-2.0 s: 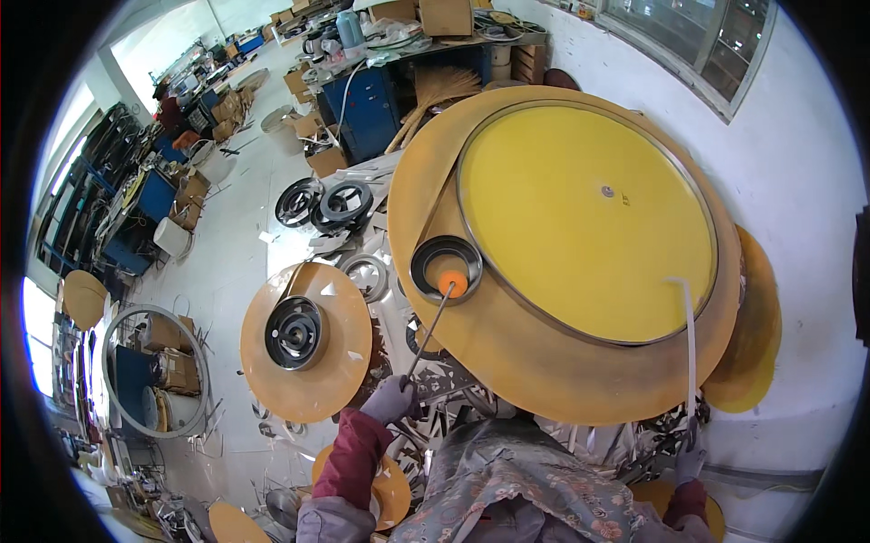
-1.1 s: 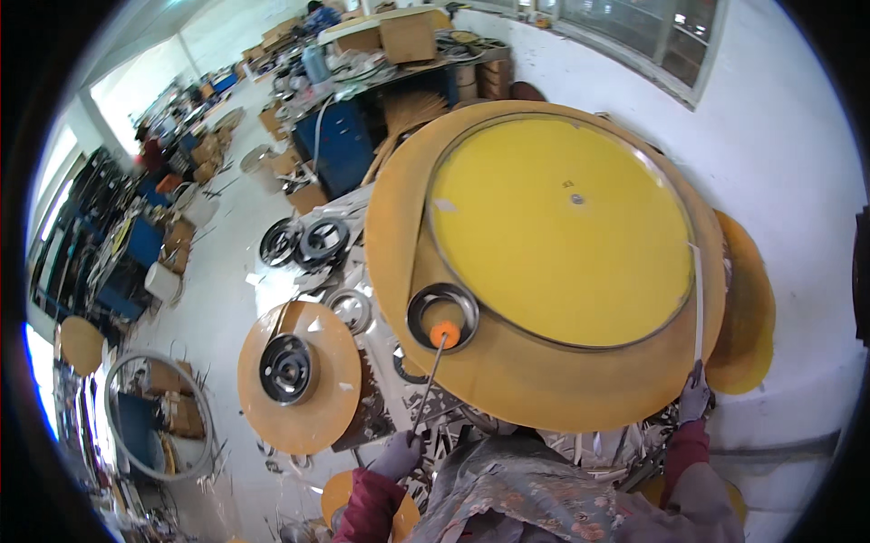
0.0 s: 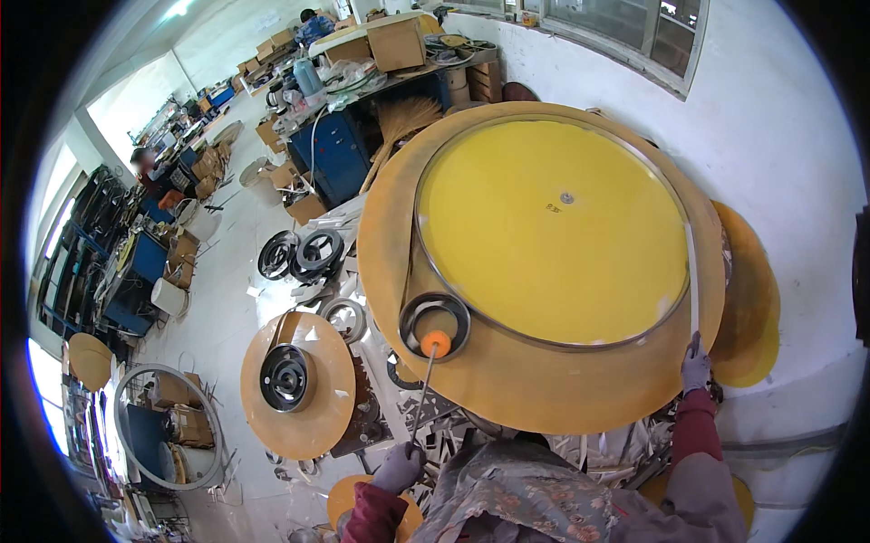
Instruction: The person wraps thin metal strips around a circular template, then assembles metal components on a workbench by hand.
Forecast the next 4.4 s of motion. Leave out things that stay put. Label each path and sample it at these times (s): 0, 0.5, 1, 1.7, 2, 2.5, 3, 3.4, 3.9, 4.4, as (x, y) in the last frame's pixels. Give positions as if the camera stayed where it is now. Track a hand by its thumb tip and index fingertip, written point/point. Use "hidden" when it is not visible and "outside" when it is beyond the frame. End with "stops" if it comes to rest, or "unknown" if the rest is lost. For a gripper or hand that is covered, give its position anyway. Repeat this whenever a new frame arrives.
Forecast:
metal rod with orange roller: (426, 387) (429, 390) (410, 385) (420, 383) (405, 377) (384, 342) (377, 327) (396, 368) (407, 384) (416, 375)
L-shaped flat metal hook tool: (693, 282) (702, 278) (671, 334) (683, 345) (647, 205) (674, 199) (723, 354) (677, 410) (477, 255) (674, 297)
dark ring coil of metal strip: (435, 326) (439, 328) (423, 325) (431, 323) (409, 316) (396, 284) (402, 271) (421, 309) (421, 320) (430, 313)
left hand: (417, 451)/(419, 458) (420, 451)/(423, 462) (398, 443)/(402, 451) (408, 445)/(412, 455) (399, 436)/(403, 447) (379, 402)/(379, 403) (361, 378)/(361, 387) (372, 424)/(374, 429) (394, 439)/(396, 445) (396, 434)/(403, 437)
right hand: (695, 345)/(703, 330) (698, 344)/(708, 331) (663, 364)/(654, 372) (680, 377)/(669, 389) (659, 277)/(669, 263) (683, 235)/(687, 236) (734, 430)/(738, 419) (716, 493)/(724, 474) (567, 317)/(556, 290) (672, 329)/(683, 314)

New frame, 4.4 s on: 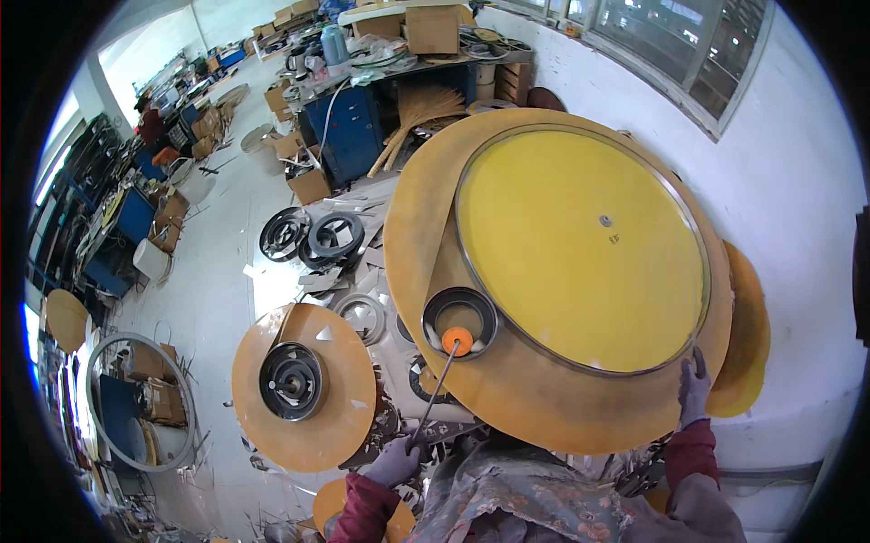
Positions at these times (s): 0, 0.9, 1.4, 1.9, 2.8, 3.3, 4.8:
metal rod with orange roller: (438, 386) (417, 366) (447, 385) (478, 424) (449, 386) (447, 393) (429, 403)
L-shaped flat metal hook tool: (691, 333) (680, 371) (470, 221) (241, 342) (519, 138) (568, 142) (606, 398)
dark ring coil of metal strip: (459, 322) (439, 303) (460, 315) (485, 305) (460, 316) (455, 326) (457, 337)
left hand: (414, 447)/(418, 450) (410, 435)/(410, 443) (435, 444)/(435, 446) (471, 461)/(467, 464) (436, 448)/(436, 454) (434, 456)/(432, 460) (404, 461)/(405, 464)
right hand: (686, 362)/(695, 349) (667, 407)/(663, 408) (519, 284)/(512, 276) (295, 310)/(281, 306) (568, 163)/(570, 153) (602, 176)/(604, 171) (666, 465)/(669, 451)

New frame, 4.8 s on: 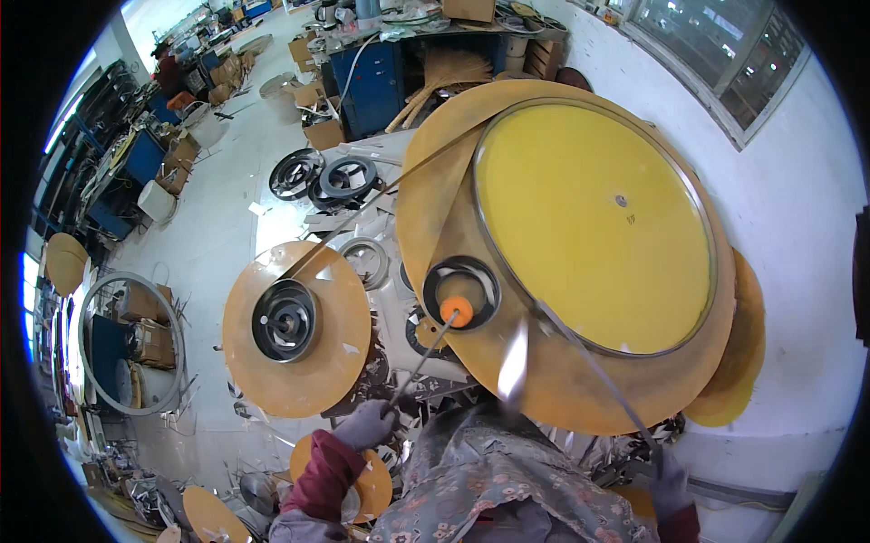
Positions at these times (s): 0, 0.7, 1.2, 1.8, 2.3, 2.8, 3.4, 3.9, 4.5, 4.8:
metal rod with orange roller: (424, 357) (443, 350) (424, 338) (424, 323) (431, 333) (432, 334) (434, 348) (448, 360) (441, 352) (451, 359)
L-shaped flat metal hook tool: (602, 376) (668, 246) (705, 361) (704, 357) (701, 328) (704, 330) (706, 325) (706, 330) (695, 311) (415, 359)
dark ring coil of metal strip: (461, 292) (477, 285) (461, 277) (464, 264) (465, 271) (461, 270) (466, 282) (478, 292) (461, 279) (474, 288)
left hand: (390, 414)/(390, 418) (417, 413)/(418, 421) (401, 403)/(408, 415) (400, 395)/(401, 407) (408, 395)/(413, 408) (410, 398)/(411, 410) (416, 409)/(415, 420) (426, 420)/(426, 428) (427, 408)/(424, 413) (436, 412)/(433, 417)
right hand: (653, 455)/(658, 441) (675, 326)/(683, 309) (689, 400)/(689, 394) (665, 398)/(668, 390) (676, 389)/(688, 376) (683, 384)/(693, 374) (684, 383)/(691, 374) (685, 389)/(692, 379) (680, 381)/(689, 365) (530, 414)/(519, 386)

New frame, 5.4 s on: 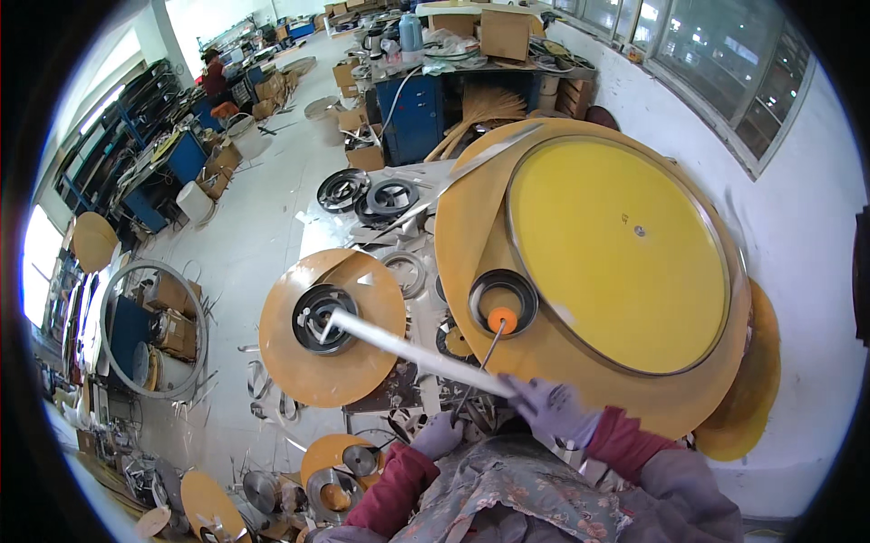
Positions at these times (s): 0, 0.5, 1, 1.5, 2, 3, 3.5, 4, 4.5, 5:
metal rod with orange roller: (481, 367) (484, 373) (487, 375) (482, 369) (480, 362) (466, 351) (453, 326) (453, 315) (455, 365) (474, 358)
L-shaped flat metal hook tool: (424, 358) (436, 221) (537, 210) (544, 156) (458, 199) (626, 177) (747, 313) (689, 453) (552, 246) (614, 325)
dark ring coil of metal strip: (503, 303) (504, 303) (509, 309) (500, 300) (503, 295) (484, 287) (476, 266) (491, 259) (483, 299) (502, 293)
left hand: (459, 420)/(455, 424) (465, 427)/(462, 431) (465, 431)/(460, 434) (465, 428)/(462, 433) (459, 417)/(454, 422) (447, 410)/(446, 417) (434, 385)/(431, 391) (423, 361)/(420, 364) (430, 404)/(427, 406) (450, 409)/(446, 416)
right hand: (516, 397)/(510, 373) (516, 247)/(502, 228) (616, 190)/(599, 175) (599, 186)/(593, 167) (524, 188)/(511, 174) (653, 203)/(646, 188) (750, 348)/(753, 330) (700, 532)/(712, 516) (618, 314)/(613, 281) (646, 435)/(653, 413)

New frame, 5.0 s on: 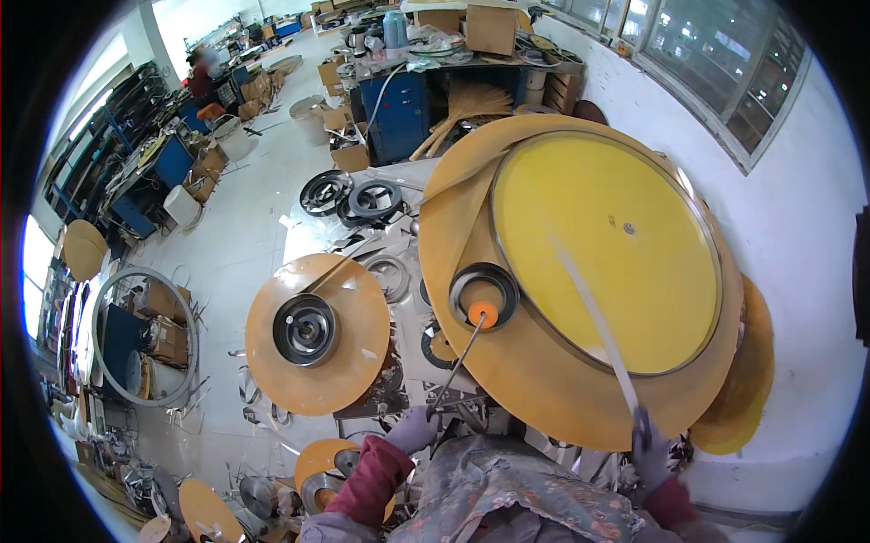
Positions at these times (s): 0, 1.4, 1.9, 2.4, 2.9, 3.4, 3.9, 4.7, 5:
metal rod with orange roller: (458, 362) (476, 381) (478, 388) (506, 400) (428, 418) (401, 384) (396, 327) (404, 335) (404, 335)
L-shaped flat metal hook tool: (601, 323) (685, 384) (700, 379) (721, 355) (717, 361) (713, 360) (711, 365) (571, 320) (566, 312)
dark ring coil of metal strip: (484, 296) (494, 314) (493, 325) (516, 345) (441, 350) (407, 331) (396, 290) stops
left hand: (436, 415)/(433, 422) (451, 433)/(447, 441) (456, 444)/(453, 451) (475, 451)/(469, 454) (428, 472)/(430, 484) (423, 432)/(430, 441) (415, 359)/(421, 365) (437, 393)/(412, 370) (450, 407)/(424, 387)
right hand: (638, 433)/(643, 411) (676, 475)/(684, 457) (685, 459)/(694, 442) (701, 425)/(709, 413) (706, 412)/(702, 409) (709, 395)/(704, 413) (708, 409)/(701, 421) (613, 434)/(618, 410) (610, 424)/(613, 400)

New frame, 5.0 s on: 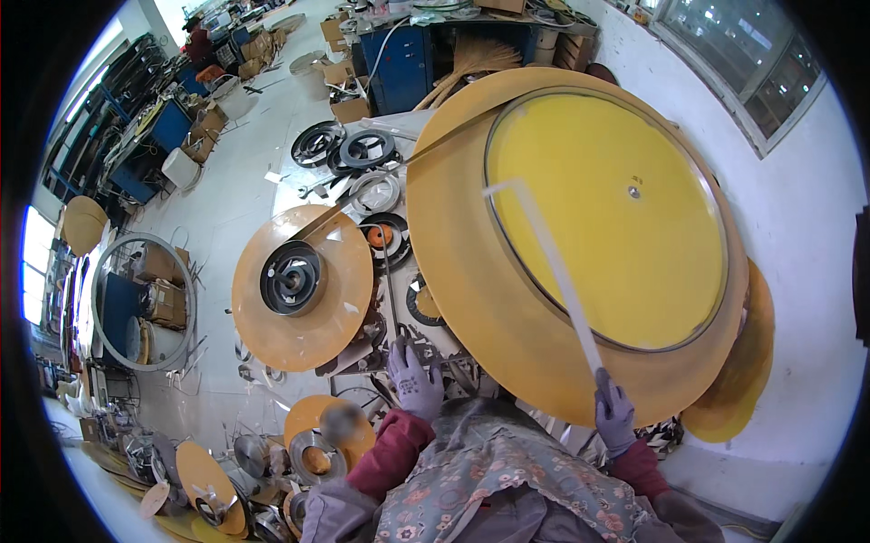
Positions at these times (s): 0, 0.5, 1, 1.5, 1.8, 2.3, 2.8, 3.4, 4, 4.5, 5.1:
L-shaped flat metal hook tool: (561, 274) (543, 258) (545, 262) (546, 279) (543, 281) (633, 262) (727, 310) (719, 309) (691, 358) (726, 324) (734, 308)
left hand: (433, 367)/(408, 344) (425, 395)/(401, 373) (414, 405)/(391, 384) (413, 410)/(388, 391) (411, 408)/(386, 389) (511, 309)/(489, 279) (517, 299)/(499, 267) (513, 290)/(497, 259) (521, 313)/(505, 278) (520, 315)/(507, 277) (543, 340)/(530, 301)
right hand: (600, 399)/(605, 373) (593, 382)/(598, 358) (594, 373)/(596, 346) (593, 379)/(597, 352) (591, 378)/(591, 353) (634, 378)/(640, 359) (696, 375)/(707, 365) (703, 371)/(712, 362) (660, 401)/(656, 393) (690, 384)/(705, 373) (698, 374)/(710, 363)

